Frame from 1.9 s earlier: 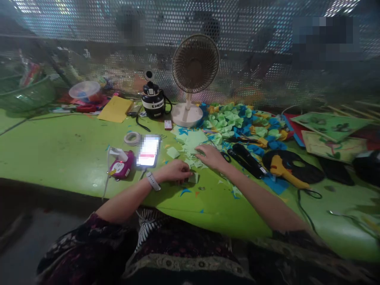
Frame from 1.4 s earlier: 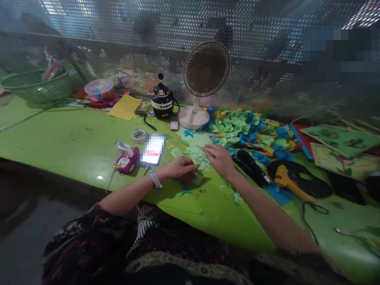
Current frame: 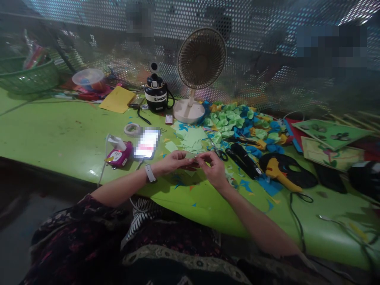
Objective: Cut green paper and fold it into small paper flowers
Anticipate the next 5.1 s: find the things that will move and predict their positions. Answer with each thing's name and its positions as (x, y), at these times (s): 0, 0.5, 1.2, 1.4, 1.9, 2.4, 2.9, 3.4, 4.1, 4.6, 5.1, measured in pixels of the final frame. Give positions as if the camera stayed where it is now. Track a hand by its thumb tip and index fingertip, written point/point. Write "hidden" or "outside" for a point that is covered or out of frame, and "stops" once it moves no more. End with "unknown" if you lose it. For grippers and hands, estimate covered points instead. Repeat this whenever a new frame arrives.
left hand: (196, 162)/(197, 163) (195, 161)/(198, 163) (196, 160)/(199, 156) (196, 162)/(200, 153) (195, 157)/(188, 161) (193, 154)/(187, 158) (194, 160)/(190, 162) (190, 155)/(189, 157) (191, 154)/(186, 159) (195, 162)/(190, 166) (194, 165)/(194, 167)
right hand: (197, 158)/(198, 158) (196, 158)/(198, 159) (198, 156)/(202, 158) (196, 157)/(201, 164) (195, 160)/(201, 163) (194, 161)/(199, 165) (193, 164)/(199, 168) (200, 157)/(206, 163) (197, 166)/(193, 158) (196, 164)/(192, 164) (196, 160)/(197, 162)

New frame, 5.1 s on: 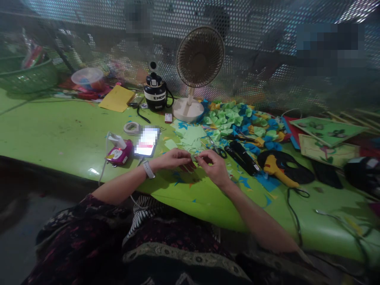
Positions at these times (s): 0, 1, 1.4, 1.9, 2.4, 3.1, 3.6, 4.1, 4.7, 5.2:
black-handled scissors: (218, 150) (218, 150) (218, 150) (218, 150) (218, 150) (216, 149) (218, 152) (218, 146) (193, 158) (193, 159)
small light green paper piece: (194, 159) (195, 158) (194, 160) (194, 163) (192, 158) (189, 154) (187, 151) (188, 149) (187, 143) (188, 145)
left hand: (194, 162)/(194, 165) (194, 161)/(194, 165) (195, 163)/(194, 167) (194, 166)/(191, 169) (194, 159)/(190, 161) (192, 153)/(189, 155) (191, 150)/(188, 152) (191, 147)/(187, 149) (187, 141)/(183, 144) (188, 144)/(185, 146)
right hand: (195, 157)/(197, 160) (196, 155)/(201, 160) (194, 159)/(200, 167) (193, 161)/(199, 168) (202, 154)/(204, 161) (217, 154)/(218, 152) (218, 160)/(222, 159) (219, 154)/(223, 152) (190, 166)/(198, 164) (189, 165)/(198, 164)

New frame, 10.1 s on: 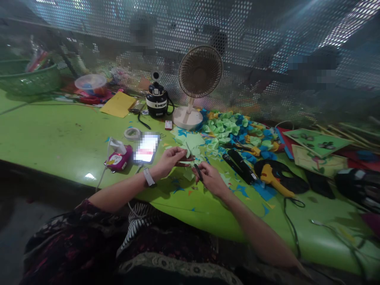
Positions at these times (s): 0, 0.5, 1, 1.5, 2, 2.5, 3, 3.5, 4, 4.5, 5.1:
black-handled scissors: (197, 167) (210, 156) (210, 162) (210, 163) (210, 163) (210, 163) (210, 163) (216, 163) (214, 155) (201, 166) (201, 167)
left hand: (189, 150)/(184, 154) (182, 145)/(184, 147) (181, 150)/(186, 147) (183, 152)/(185, 150) (188, 160)/(191, 154) (190, 155)/(189, 159) (188, 150)/(188, 154) (188, 150)/(186, 153) (187, 150)/(183, 152) (186, 149)/(183, 151) (187, 151)/(183, 155)
right hand: (190, 169)/(197, 173) (209, 161)/(214, 162) (210, 163)/(214, 163) (197, 168)/(198, 170) (200, 164)/(199, 167) (212, 161)/(216, 164) (216, 168)/(218, 171) (221, 164)/(221, 166) (208, 159)/(210, 160) (191, 171)/(198, 169) (193, 170)/(198, 172)

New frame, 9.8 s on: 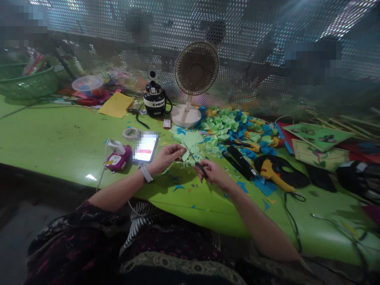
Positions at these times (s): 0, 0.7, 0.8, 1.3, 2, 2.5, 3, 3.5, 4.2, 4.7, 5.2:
black-handled scissors: (198, 165) (205, 159) (207, 156) (214, 154) stops
small light green paper piece: (186, 154) (185, 151) (184, 150) (186, 152) (190, 154) (192, 169) (190, 170) (191, 170) (191, 162) (192, 162) (192, 175)
left hand: (187, 150)/(185, 153) (185, 146)/(183, 147) (185, 145)/(183, 146) (183, 151)/(187, 147) (190, 159)/(189, 141) (177, 150)/(173, 148) (176, 157)/(176, 155) (180, 163)/(178, 160) (190, 167)/(190, 158) (190, 166)/(191, 160) (185, 175)/(182, 173)
right hand: (191, 167)/(199, 171) (197, 160)/(204, 164) (201, 157)/(209, 161) (212, 157)/(217, 158) (192, 161)/(193, 165) (194, 169)/(200, 172) (195, 170)/(198, 174) (195, 171)/(199, 174) (193, 165)/(192, 165) (195, 164)/(195, 167) (194, 172)/(198, 175)

